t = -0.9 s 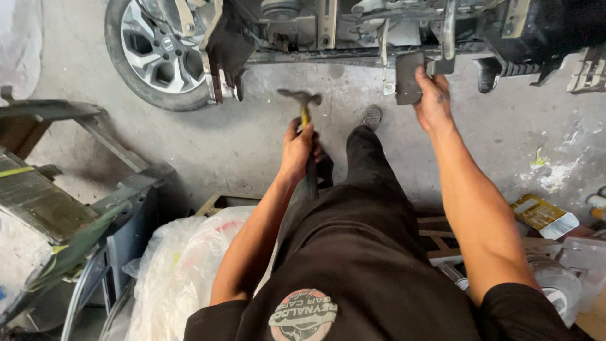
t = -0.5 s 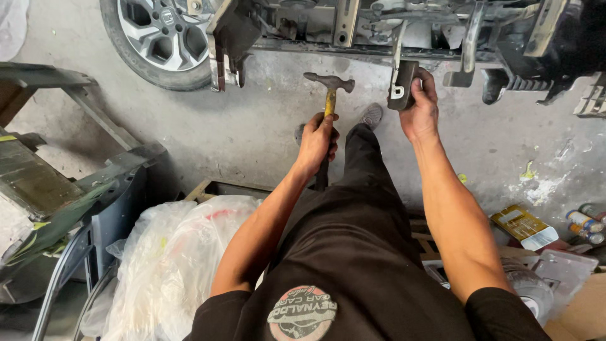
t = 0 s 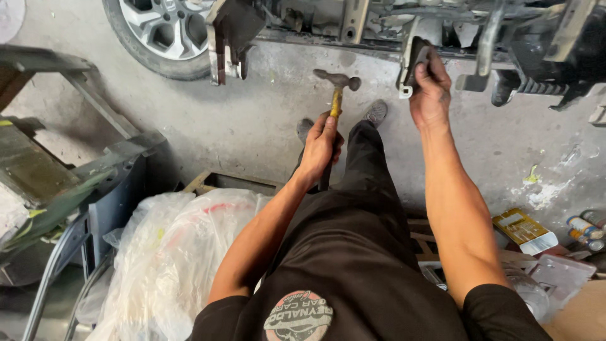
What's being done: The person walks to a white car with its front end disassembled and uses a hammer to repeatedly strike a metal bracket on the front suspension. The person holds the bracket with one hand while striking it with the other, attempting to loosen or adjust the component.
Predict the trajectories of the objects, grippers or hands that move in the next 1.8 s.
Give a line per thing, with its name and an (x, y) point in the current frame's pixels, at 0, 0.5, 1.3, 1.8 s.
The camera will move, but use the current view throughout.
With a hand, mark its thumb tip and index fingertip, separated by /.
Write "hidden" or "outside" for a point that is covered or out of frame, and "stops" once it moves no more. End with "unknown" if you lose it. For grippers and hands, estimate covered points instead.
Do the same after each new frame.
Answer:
hammer with yellow and black handle: (335, 109) (343, 99) (338, 86) (362, 78)
dark metal dolly block: (415, 63) (414, 64) (431, 44) (426, 50)
left hand: (331, 118)/(341, 112) (336, 104)/(350, 99) (337, 92)/(351, 96) (365, 85)/(375, 87)
right hand: (419, 67)/(426, 45) (422, 68)/(424, 47) (439, 37)/(439, 17) (438, 41)/(436, 22)

